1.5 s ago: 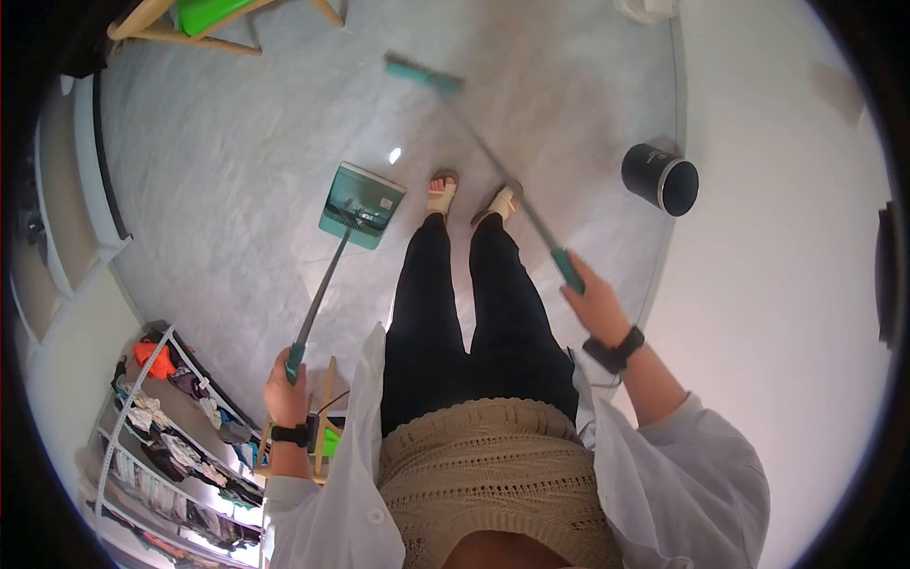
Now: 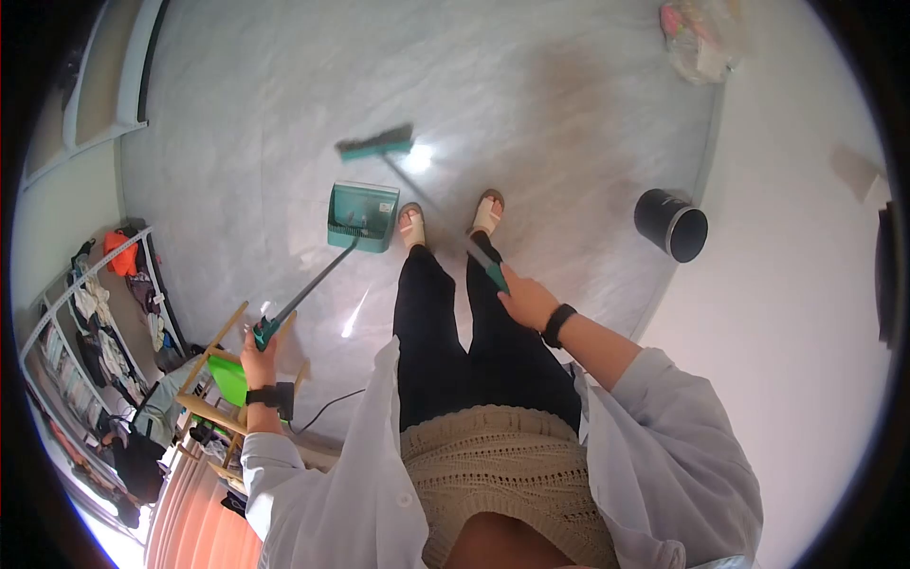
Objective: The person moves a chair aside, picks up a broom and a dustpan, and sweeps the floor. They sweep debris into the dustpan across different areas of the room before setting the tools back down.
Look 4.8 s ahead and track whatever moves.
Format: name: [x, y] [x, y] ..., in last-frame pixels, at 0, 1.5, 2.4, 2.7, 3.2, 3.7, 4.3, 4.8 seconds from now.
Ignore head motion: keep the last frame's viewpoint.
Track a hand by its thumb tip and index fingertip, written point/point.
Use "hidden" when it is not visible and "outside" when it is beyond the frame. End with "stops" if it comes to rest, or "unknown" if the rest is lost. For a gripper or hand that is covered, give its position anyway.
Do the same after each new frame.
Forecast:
teal broom with gray handle: [427, 202] [357, 74] [267, 240] [298, 143] [309, 8] [177, 28] outside hidden
teal long-handled dustpan: [361, 220] [289, 224] [260, 248] [257, 247] [199, 184] [136, 143] [121, 80] [139, 8]
left hand: [270, 337]/[260, 325] [263, 341]/[252, 331] [262, 343]/[257, 345] [245, 334]/[240, 337] [178, 282]/[178, 295] [122, 224]/[124, 237] [94, 145]/[93, 155] [96, 73]/[92, 85]
right hand: [507, 297]/[506, 271] [427, 136]/[428, 107] [361, 295]/[366, 285] [381, 202]/[391, 193] [352, 28]/[365, 33] [210, 12]/[219, 12] outside outside

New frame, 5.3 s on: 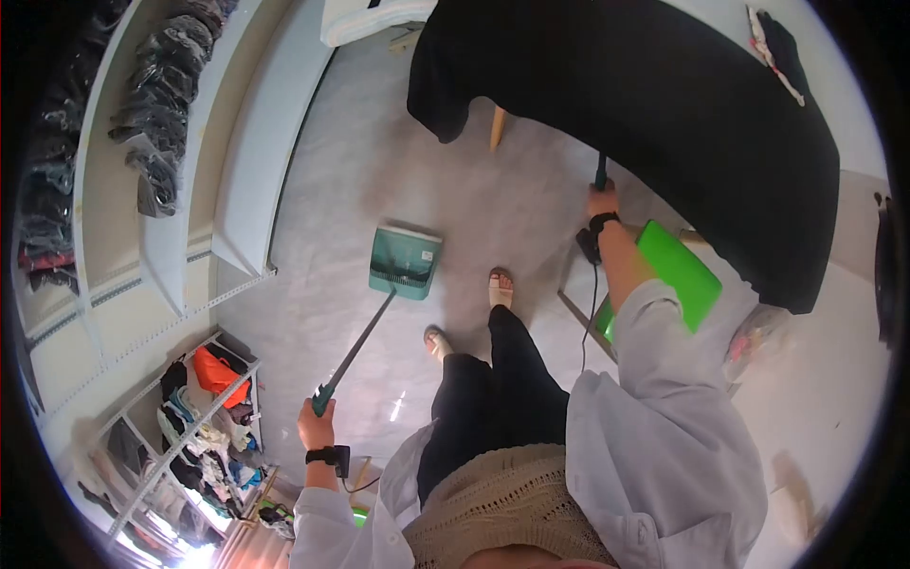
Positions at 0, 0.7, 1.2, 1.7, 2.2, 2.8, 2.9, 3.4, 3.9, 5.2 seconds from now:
teal broom with gray handle: [601, 168] [572, 235] [533, 320] [568, 195] [538, 316] [570, 281] [575, 274] [506, 394] [488, 405] [455, 448]
teal long-handled dustpan: [402, 265] [411, 263] [406, 279] [413, 269] [413, 276] [406, 293] [407, 297] [420, 328] [426, 339] [366, 387]
left hand: [332, 402]/[318, 406] [307, 371]/[293, 371] [301, 370]/[288, 370] [298, 366]/[284, 365] [303, 367]/[290, 367] [301, 368]/[287, 363] [300, 368]/[287, 361] [303, 370]/[291, 364] [302, 367]/[289, 362] [273, 388]/[262, 379]
right hand: [591, 184]/[600, 179] [558, 322]/[575, 304] [507, 441]/[518, 440] [565, 234]/[574, 230] [532, 427]/[545, 413] [549, 352]/[563, 343] [561, 318]/[575, 311] [481, 474]/[495, 465] [473, 475]/[486, 465] [419, 518]/[433, 513]

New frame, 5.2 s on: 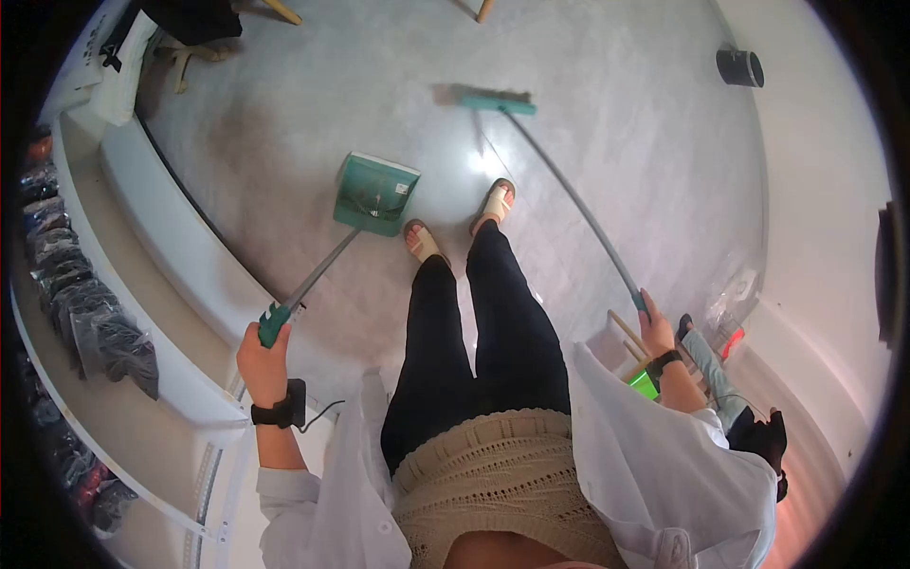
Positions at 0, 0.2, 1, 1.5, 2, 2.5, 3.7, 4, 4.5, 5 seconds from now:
teal broom with gray handle: [570, 192] [608, 175] [480, 230] [560, 110] [468, 243] [545, 208] [415, 265] [443, 201] [447, 268] [516, 236]
teal long-handled dustpan: [374, 196] [384, 195] [385, 199] [387, 197] [377, 197] [365, 218] [339, 260] [341, 256] [349, 246] [379, 248]
left hand: [285, 326]/[267, 332] [295, 321]/[272, 327] [307, 318]/[287, 316] [309, 320]/[289, 324] [307, 321]/[288, 324] [297, 351]/[277, 356] [306, 402]/[296, 409] [308, 403]/[300, 411] [303, 394]/[291, 402] [319, 394]/[304, 396]
right hand: [642, 312]/[645, 287] [631, 276]/[641, 254] [564, 355]/[569, 322] [579, 192]/[585, 169] [567, 353]/[568, 319] [586, 322]/[594, 289] [518, 325]/[505, 288] [548, 300]/[542, 260] [514, 361]/[516, 324] [566, 342]/[573, 310]

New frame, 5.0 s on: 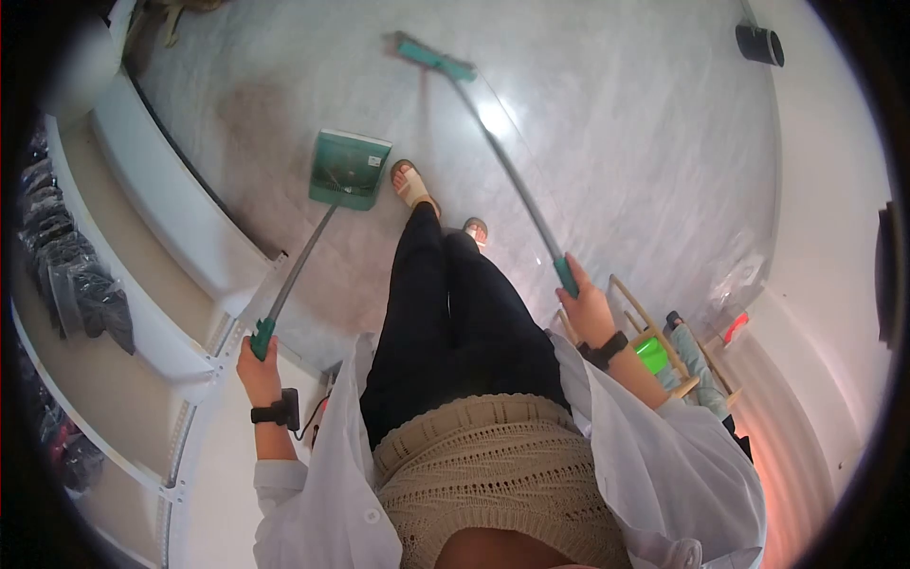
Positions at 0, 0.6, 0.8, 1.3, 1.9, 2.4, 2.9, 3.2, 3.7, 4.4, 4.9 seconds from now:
teal broom with gray handle: [505, 161] [637, 245] [585, 273] [480, 341] [534, 306] [416, 369] [407, 319] [388, 395] [317, 360] [303, 399] [285, 377]
teal long-handled dustpan: [348, 172] [406, 252] [423, 270] [405, 288] [354, 332] [341, 347] [343, 379] [338, 384] [326, 400] [322, 417] [383, 466]
left hand: [269, 337]/[254, 339] [314, 394]/[299, 393] [327, 395]/[312, 394] [327, 407]/[311, 402] [311, 438]/[300, 440] [317, 448]/[307, 450] [344, 465]/[335, 466] [348, 466]/[340, 466] [364, 473]/[362, 476] [379, 474]/[381, 478] [391, 473]/[393, 479]
right hand: [561, 292]/[571, 253] [623, 328]/[635, 309] [577, 363]/[592, 341] [534, 416]/[538, 391] [545, 386]/[556, 363] [500, 424]/[494, 400] [479, 388]/[473, 364] [460, 432]/[448, 410] [396, 390]/[371, 373] [355, 415]/[333, 402] [313, 375]/[296, 369]

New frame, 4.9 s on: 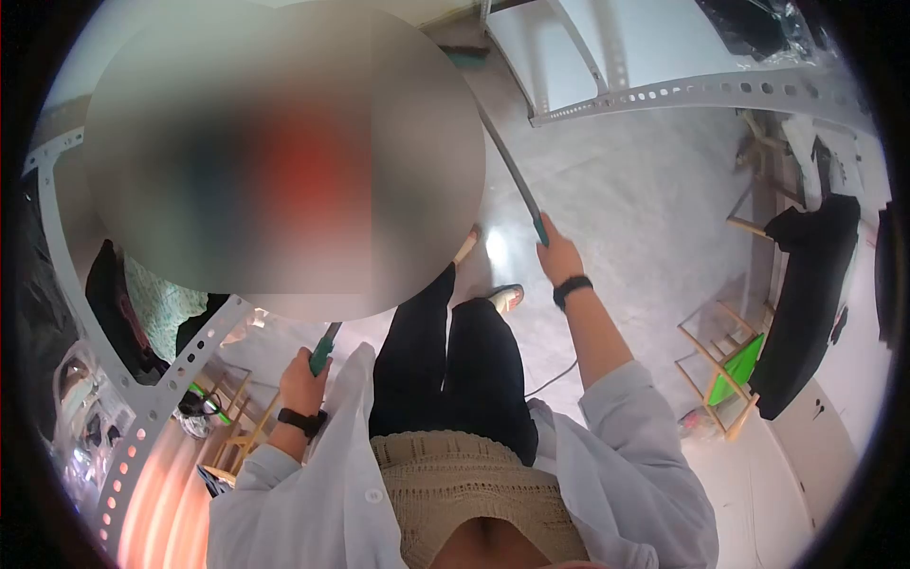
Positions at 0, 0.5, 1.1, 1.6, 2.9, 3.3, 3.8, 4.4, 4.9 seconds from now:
teal broom with gray handle: [505, 156] [505, 228] [424, 176] [547, 288] [503, 368] [507, 276] [467, 392] [519, 357] [452, 398]
teal long-handled dustpan: [328, 336] [327, 342] [414, 231] [448, 294] [436, 349] [412, 360] [406, 359] [400, 370] [390, 365]
left hand: [328, 361]/[310, 363] [328, 360]/[310, 361] [329, 360]/[311, 361] [369, 411]/[352, 411] [370, 443]/[352, 439] [355, 451]/[340, 451] [352, 450]/[336, 446] [344, 458]/[329, 456] [336, 469]/[322, 464]
right hand: [542, 247]/[545, 213] [562, 334]/[563, 303] [486, 251]/[477, 225] [590, 369]/[592, 345] [546, 451]/[552, 427] [530, 343]/[534, 317] [534, 458]/[534, 436] [529, 434]/[538, 412] [510, 468]/[511, 444]

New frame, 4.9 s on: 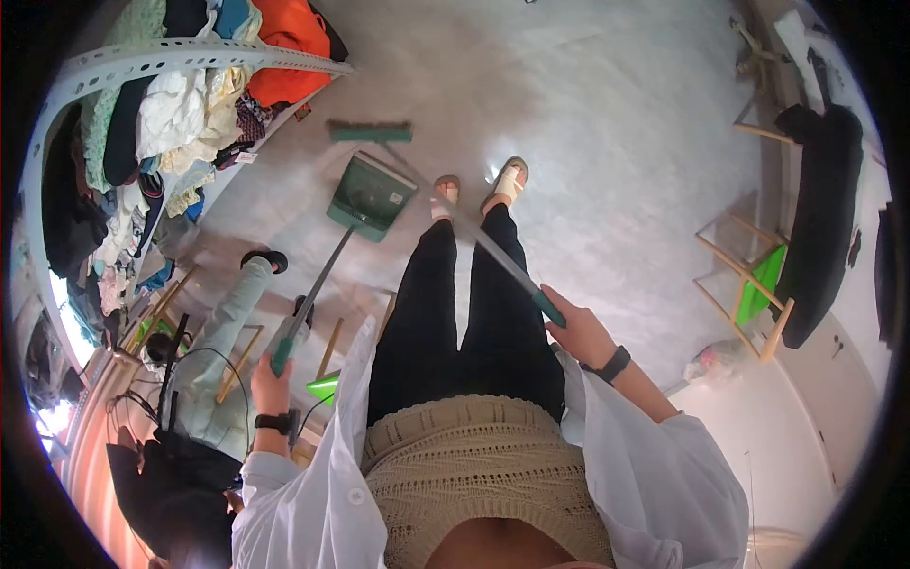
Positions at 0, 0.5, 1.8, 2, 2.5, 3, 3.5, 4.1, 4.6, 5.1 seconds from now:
teal broom with gray handle: [455, 213] [427, 264] [482, 142] [478, 116] [470, 216] [641, 153] [647, 242] [737, 317] [775, 289] [807, 303]
teal long-handled dustpan: [370, 198] [354, 225] [365, 198] [368, 178] [392, 167] [513, 121] [574, 158] [721, 163] [793, 153] [809, 200]
left hand: [290, 362]/[272, 356] [294, 379]/[282, 370] [289, 353]/[273, 353] [288, 335]/[271, 337] [283, 311]/[265, 313] [355, 261]/[331, 262] [444, 211]/[411, 200] [704, 122]/[689, 85] [794, 119]/[786, 99] [811, 189]/[804, 171]
right hand: [551, 328]/[548, 287] [508, 346]/[507, 313] [545, 260]/[543, 220] [520, 222]/[519, 188] [545, 333]/[549, 295] [622, 262]/[641, 238] [642, 363]/[643, 338] [699, 374]/[692, 369] [754, 332]/[753, 324] [797, 332]/[790, 326]

